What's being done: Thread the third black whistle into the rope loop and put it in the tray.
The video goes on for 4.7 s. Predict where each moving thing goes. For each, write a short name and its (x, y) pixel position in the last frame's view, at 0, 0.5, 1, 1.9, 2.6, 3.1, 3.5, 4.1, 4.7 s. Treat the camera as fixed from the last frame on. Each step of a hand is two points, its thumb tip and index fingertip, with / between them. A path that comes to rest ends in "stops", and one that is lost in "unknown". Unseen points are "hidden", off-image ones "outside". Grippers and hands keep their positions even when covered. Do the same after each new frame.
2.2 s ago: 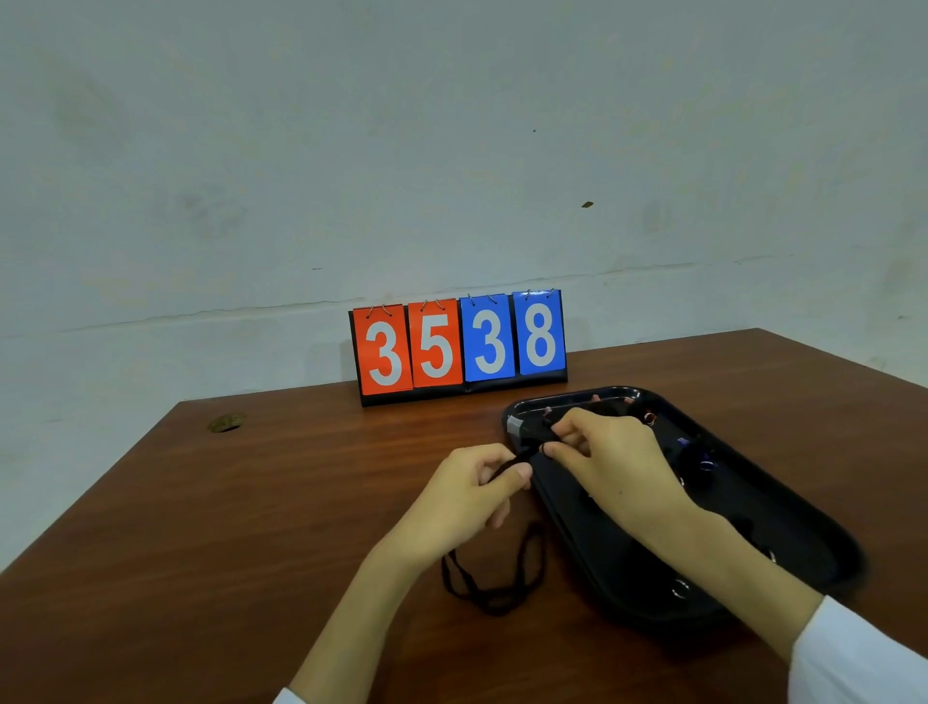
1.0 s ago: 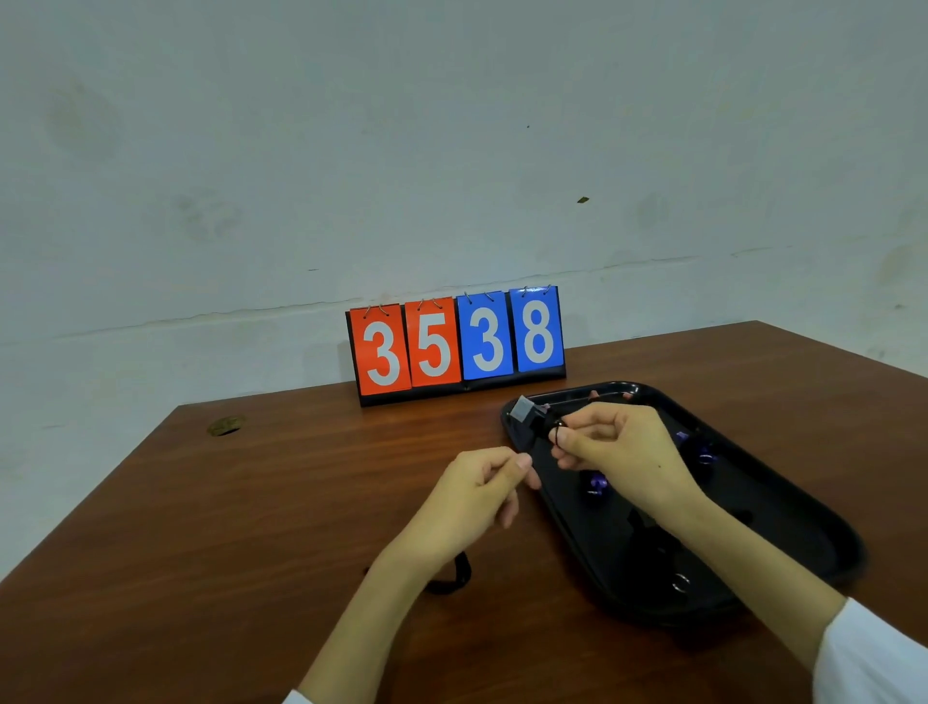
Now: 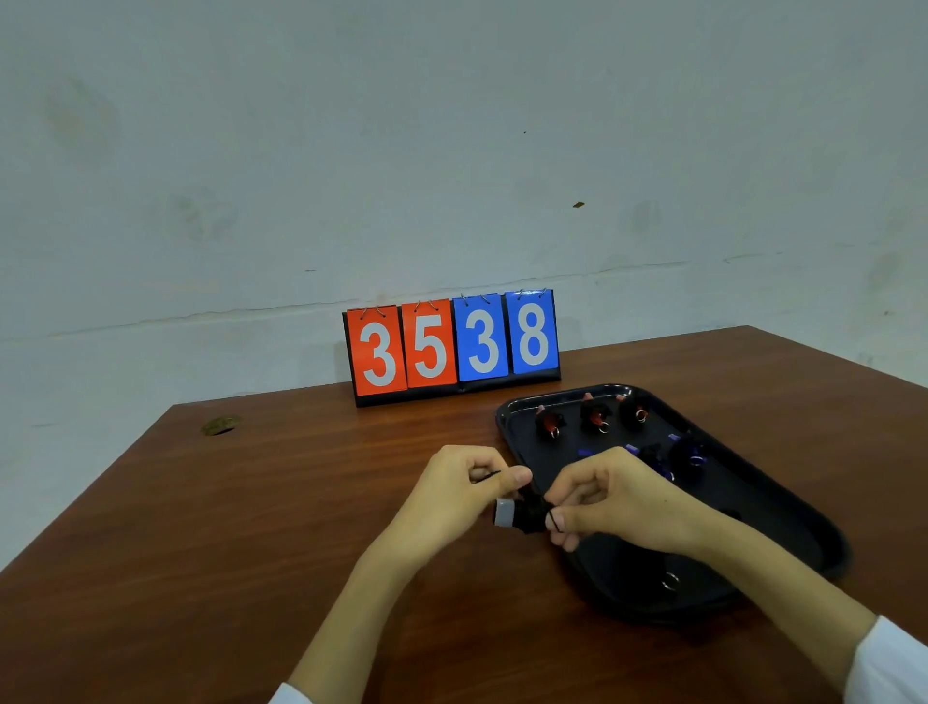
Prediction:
black whistle with grey tip and black cord: (523, 514) (533, 411) (537, 462) (516, 487) (542, 442) (535, 478) (522, 480) (534, 474) (516, 492)
left hand: (530, 465)/(526, 488) (516, 447)/(519, 497) (540, 473)/(540, 498) (513, 451)/(512, 491) (529, 462)/(535, 483) (529, 466)/(526, 467) (516, 462)/(523, 452) (531, 471)/(531, 458) (509, 473)/(522, 485)
right hand: (549, 519)/(541, 518) (549, 435)/(540, 432) (552, 474)/(551, 468) (539, 496)/(527, 493) (560, 455)/(560, 441) (542, 486)/(543, 468) (537, 501)/(529, 478) (544, 504)/(536, 483) (531, 496)/(527, 496)

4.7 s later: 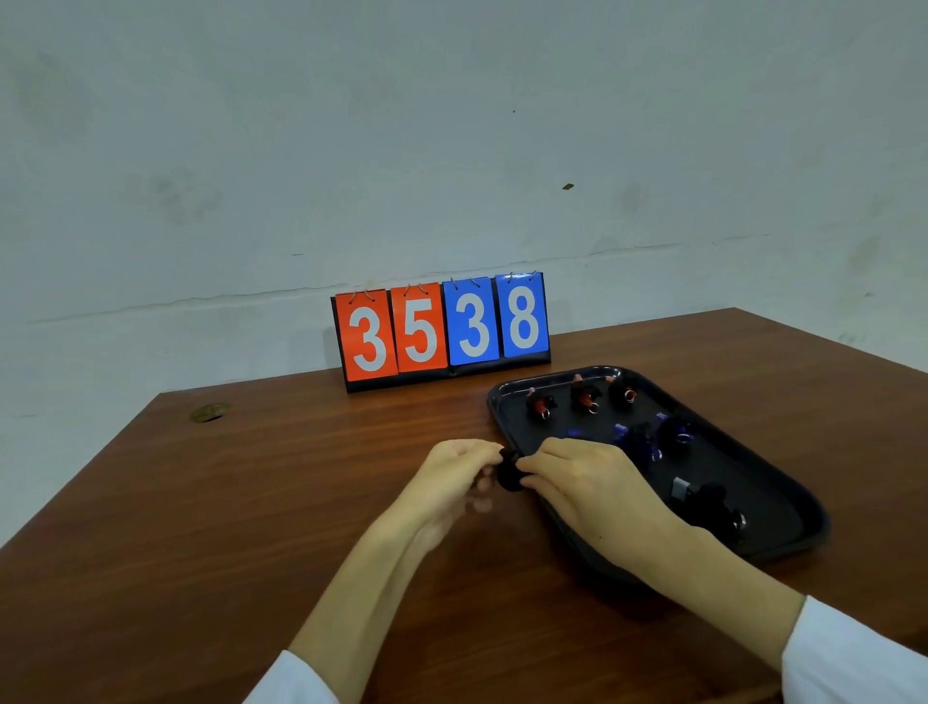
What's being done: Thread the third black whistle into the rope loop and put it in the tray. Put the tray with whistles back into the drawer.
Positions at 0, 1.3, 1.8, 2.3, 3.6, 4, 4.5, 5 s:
black whistle with grey tip and black cord: (509, 470) (527, 483) (573, 490) (814, 461) (844, 500) stops
left hand: (502, 452)/(515, 463) (515, 448)/(530, 458) (520, 462)/(535, 439) (676, 534)/(653, 463) (548, 443)/(520, 424) (557, 447)/(527, 431) (555, 448)/(528, 433) (520, 451)/(505, 454)
right hand: (524, 473)/(520, 474) (539, 473)/(525, 441) (556, 503)/(526, 456) (733, 461)/(750, 448) (695, 463)/(706, 458) (716, 460)/(715, 444) (667, 481)/(662, 459) (710, 416)/(721, 431)

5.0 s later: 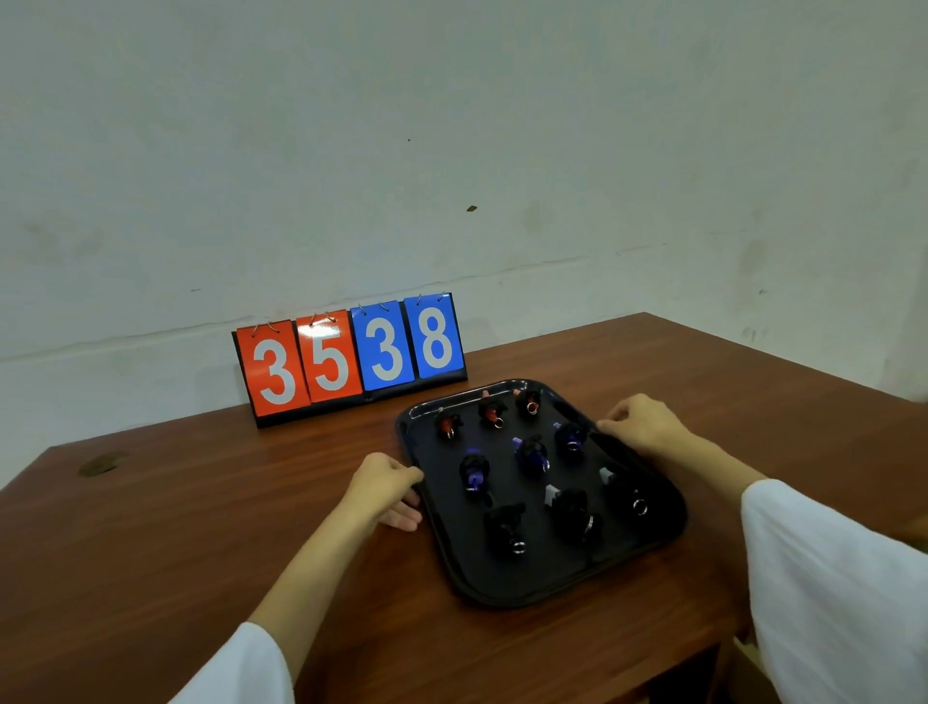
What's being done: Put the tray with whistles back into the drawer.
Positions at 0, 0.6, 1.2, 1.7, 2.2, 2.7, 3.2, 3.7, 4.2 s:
black plastic tray: (538, 485) (556, 494) (843, 630) outside outside outside outside outside outside
left hand: (418, 475)/(408, 478) (442, 509)/(444, 506) (649, 600)/(655, 594) outside outside outside outside outside outside
right hand: (598, 422)/(610, 435) (623, 431)/(623, 434) outside outside outside outside outside outside outside

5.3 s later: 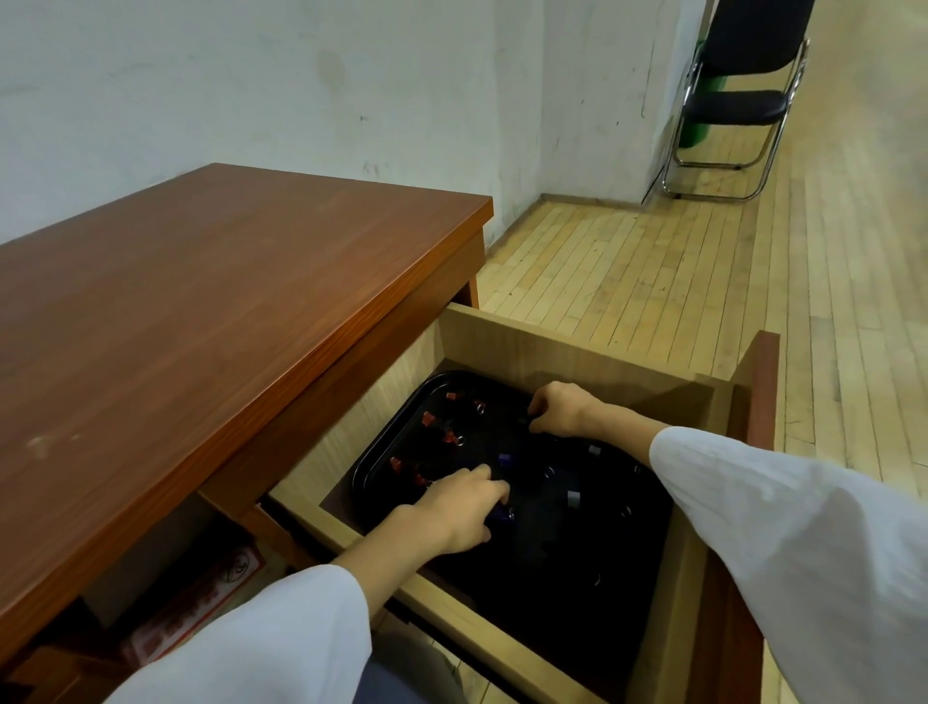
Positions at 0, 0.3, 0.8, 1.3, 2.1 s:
wooden drawer with black handle: (529, 494) (529, 494) (529, 494) (507, 487) (438, 404)
left hand: (489, 531)/(508, 489) (478, 474)/(486, 428) (828, 555)/(801, 490) (761, 589)/(750, 513) (399, 417)/(419, 412)
right hand: (527, 422)/(530, 413) (519, 375)/(528, 377) (833, 494)/(806, 479) (709, 582)/(707, 585) (431, 436)/(424, 443)

